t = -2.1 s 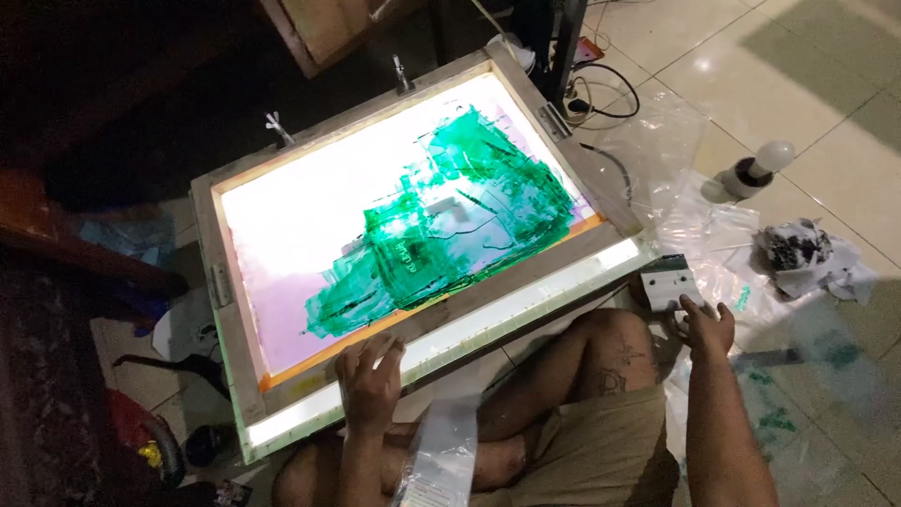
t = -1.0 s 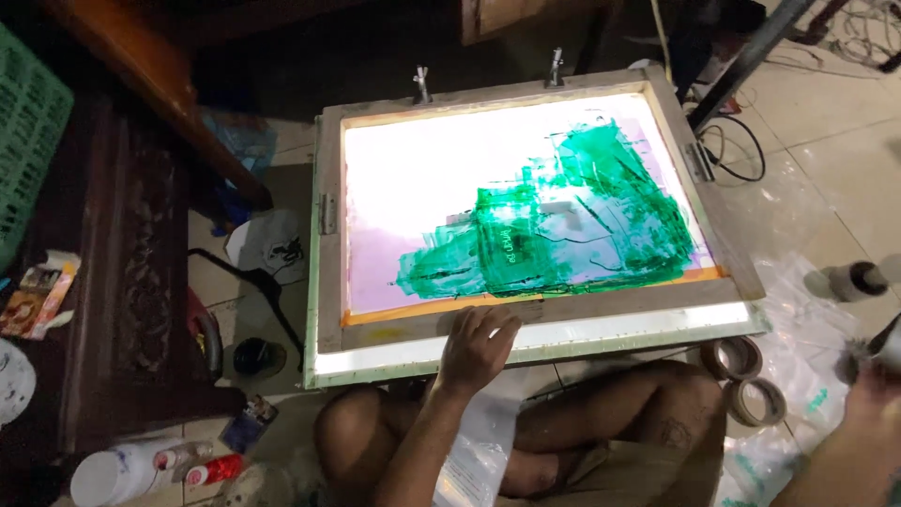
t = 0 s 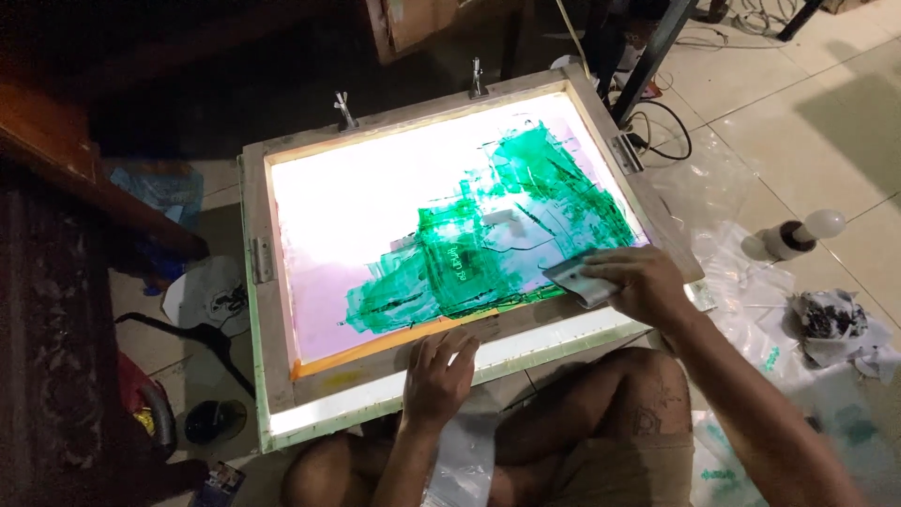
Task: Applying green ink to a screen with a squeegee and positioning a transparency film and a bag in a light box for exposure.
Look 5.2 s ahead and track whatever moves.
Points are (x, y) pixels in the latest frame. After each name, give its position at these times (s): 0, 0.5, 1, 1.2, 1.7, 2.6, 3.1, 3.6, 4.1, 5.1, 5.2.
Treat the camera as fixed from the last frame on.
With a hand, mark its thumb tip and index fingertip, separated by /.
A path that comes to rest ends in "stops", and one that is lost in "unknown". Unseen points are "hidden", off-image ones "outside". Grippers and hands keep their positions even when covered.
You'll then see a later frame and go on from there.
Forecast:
small metal-handled squeegee: (580, 279) (546, 240) (584, 265) (535, 248) (545, 285) (525, 197) (563, 168) (507, 200) (457, 216) (491, 191) (493, 188)
right hand: (614, 281)/(580, 269) (566, 229)/(550, 224) (597, 277)/(586, 258) (554, 249)/(539, 242) (570, 283)/(548, 277) (560, 197)/(549, 184) (571, 187)/(583, 170) (518, 216)/(528, 200) (470, 220)/(473, 218) (516, 197)/(506, 196) (517, 192)/(507, 192)

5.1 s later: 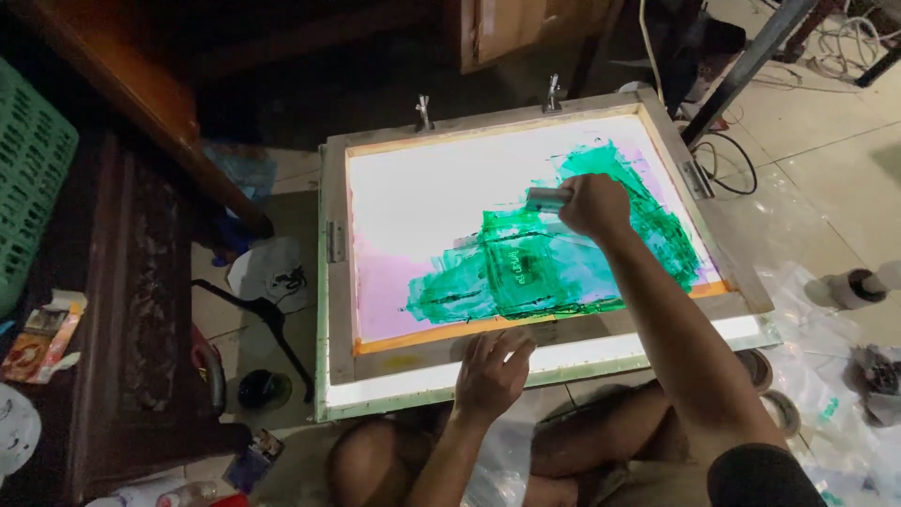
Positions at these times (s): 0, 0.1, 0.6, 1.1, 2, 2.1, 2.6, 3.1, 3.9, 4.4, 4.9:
small metal-handled squeegee: (550, 200) (553, 198) (516, 225) (510, 250) (519, 240) (506, 216) (508, 251) (532, 299) (599, 306) (614, 305) (654, 171)
wood-framed printing screen with green ink: (521, 225) (521, 225) (521, 225) (521, 225) (521, 225) (521, 225) (521, 225) (521, 225) (521, 225) (531, 228) (533, 163)
left hand: (528, 350)/(532, 345) (526, 349)/(533, 343) (524, 348)/(531, 344) (524, 351)/(527, 350) (521, 352)/(525, 350) (523, 351)/(525, 348) (519, 351)/(523, 351) (518, 356)/(517, 359) (522, 360)/(524, 356) (536, 371)/(537, 361) (512, 313)/(513, 316)
right hand: (575, 208)/(564, 207) (577, 203)/(566, 203) (542, 229)/(538, 234) (530, 246)/(524, 253) (545, 239)/(552, 245) (530, 216)/(526, 218) (532, 249)/(525, 251) (558, 304)/(543, 293) (624, 318)/(599, 303) (635, 338)/(611, 308) (690, 197)/(675, 158)

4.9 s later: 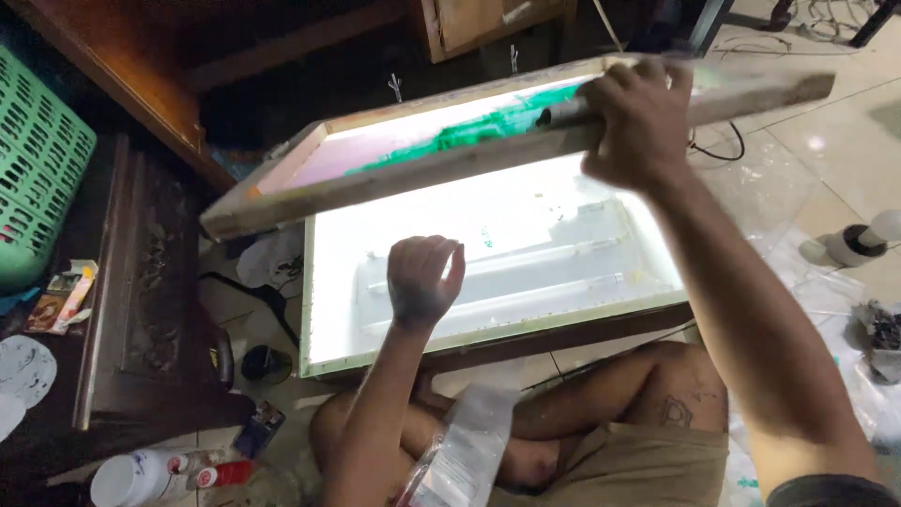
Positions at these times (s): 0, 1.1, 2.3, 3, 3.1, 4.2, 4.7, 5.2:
small metal-handled squeegee: (569, 113) (560, 67) (560, 172) (553, 212) (553, 213) (554, 225) (570, 199) (687, 209)
wood-framed printing screen with green ink: (486, 130) (474, 107) (482, 154) (483, 173) (481, 174) (488, 185) (478, 183) (479, 181)
clear plastic bag with green print: hidden (476, 226) (493, 278) (489, 298) (489, 297) (480, 289) stops
left hand: (456, 246)/(454, 246) (549, 238)/(526, 216) (529, 349)/(517, 345) (482, 345)/(489, 352) (479, 350)/(482, 357) (432, 275)/(434, 280) (432, 285)/(433, 288) (426, 280)/(430, 265)
right hand: (605, 134)/(582, 98) (603, 90)/(572, 56) (592, 193)/(573, 163) (578, 228)/(560, 211) (577, 230)/(561, 213) (532, 250)/(558, 231) (568, 212)/(588, 200) (713, 232)/(709, 192)

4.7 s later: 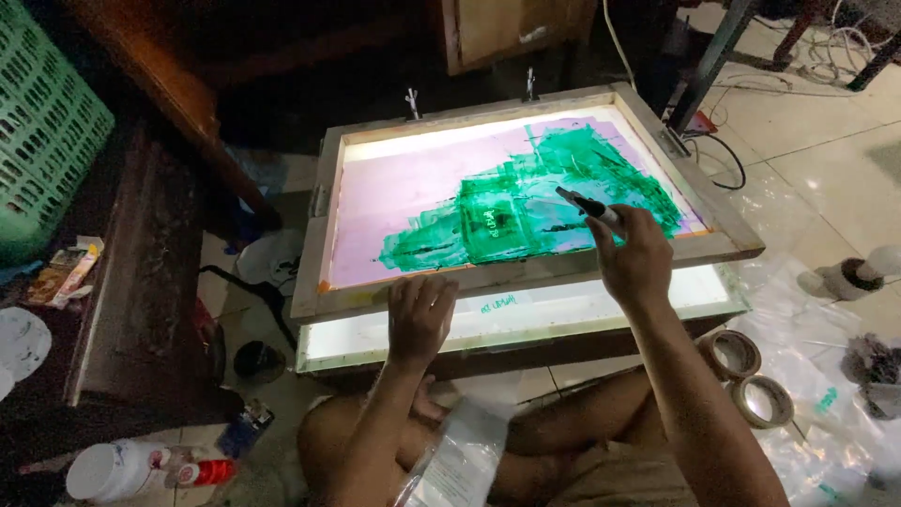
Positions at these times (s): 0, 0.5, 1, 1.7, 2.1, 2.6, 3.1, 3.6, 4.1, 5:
small metal-handled squeegee: (591, 210) (709, 222) (614, 317) (550, 324) (556, 325) (540, 318) (559, 319) (571, 340) (622, 339) (783, 351)
wood-framed printing screen with green ink: (504, 189) (516, 178) (530, 8) outside outside outside (491, 25) stops
left hand: (452, 286)/(453, 288) (448, 280)/(454, 264) (389, 34)/outside outside outside outside (506, 332)/(499, 316) (477, 234)/(471, 203) (522, 350)/(529, 315) (526, 329)/(536, 317)
right hand: (590, 222)/(609, 212) (735, 245)/(730, 208) (637, 336)/(611, 316) (575, 340)/(553, 327) (580, 343)/(559, 330) (564, 334)/(546, 325) (585, 336)/(568, 325) (596, 356)/(578, 344) (638, 360)/(621, 343) (803, 358)/(802, 368)

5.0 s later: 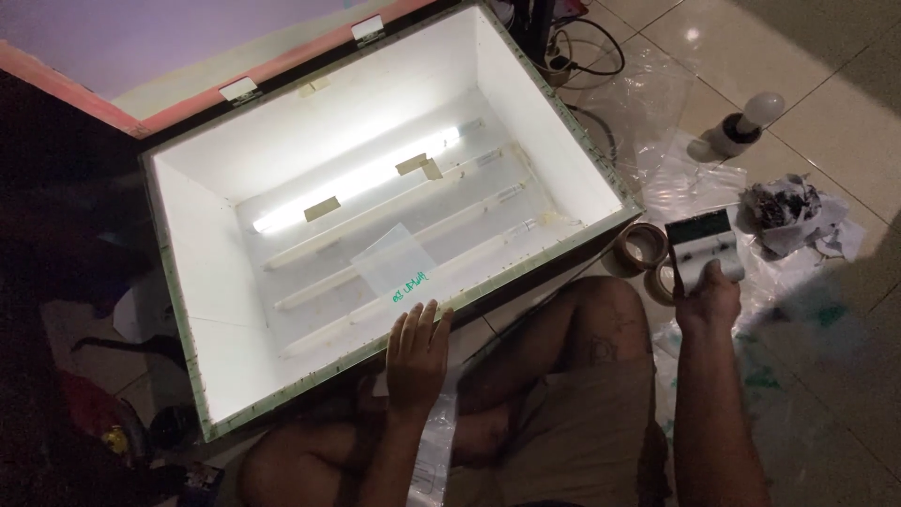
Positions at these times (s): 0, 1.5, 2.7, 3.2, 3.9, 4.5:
small metal-handled squeegee: (704, 248) (645, 268) stops
clear plastic bag with green print: (404, 279) (404, 279) (426, 316) (415, 333) (398, 371) (402, 364)
left hand: (443, 324)/(449, 310) (427, 356)/(412, 346) (421, 332)/(428, 336) (360, 295)/(377, 277) (336, 324)/(334, 316) (346, 341)/(371, 320)
right hand: (722, 251)/(724, 258) (557, 303)/(561, 291) (479, 356)/(478, 342) (483, 380)/(477, 366) (440, 381)/(435, 372) (468, 406)/(462, 392)

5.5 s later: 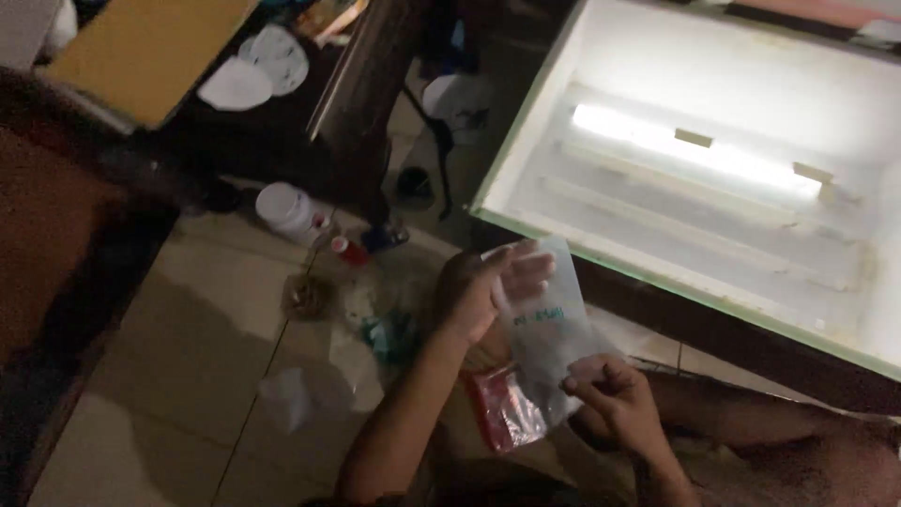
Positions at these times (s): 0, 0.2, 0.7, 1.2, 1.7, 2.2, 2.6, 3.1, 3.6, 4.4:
clear plastic bag with green print: (545, 318) (473, 300) (358, 262) (388, 255) (384, 296) (397, 288) hidden hidden hidden hidden
pack of clear plastic bags with red end: (515, 406) (515, 406) (515, 406) (515, 406) (515, 406) (521, 395) (564, 375) (531, 373) (549, 399) (541, 398)
left hand: (506, 252)/(534, 245) (398, 271)/(418, 255) (302, 273)/(298, 266) (356, 265)/(346, 254) (360, 279)/(340, 274) (374, 264)/(351, 256) (573, 404)/(579, 383) (593, 420)/(601, 386) (595, 350)/(583, 329) (576, 350)/(573, 328)
right hand: (573, 388)/(575, 375) (543, 348)/(540, 330) (409, 250)/(414, 236) (423, 255)/(424, 238) (533, 324)/(529, 306) (560, 357)/(558, 341) (598, 377)/(592, 355) (631, 369)/(631, 356) (628, 378)/(628, 370) (621, 352)/(637, 347)

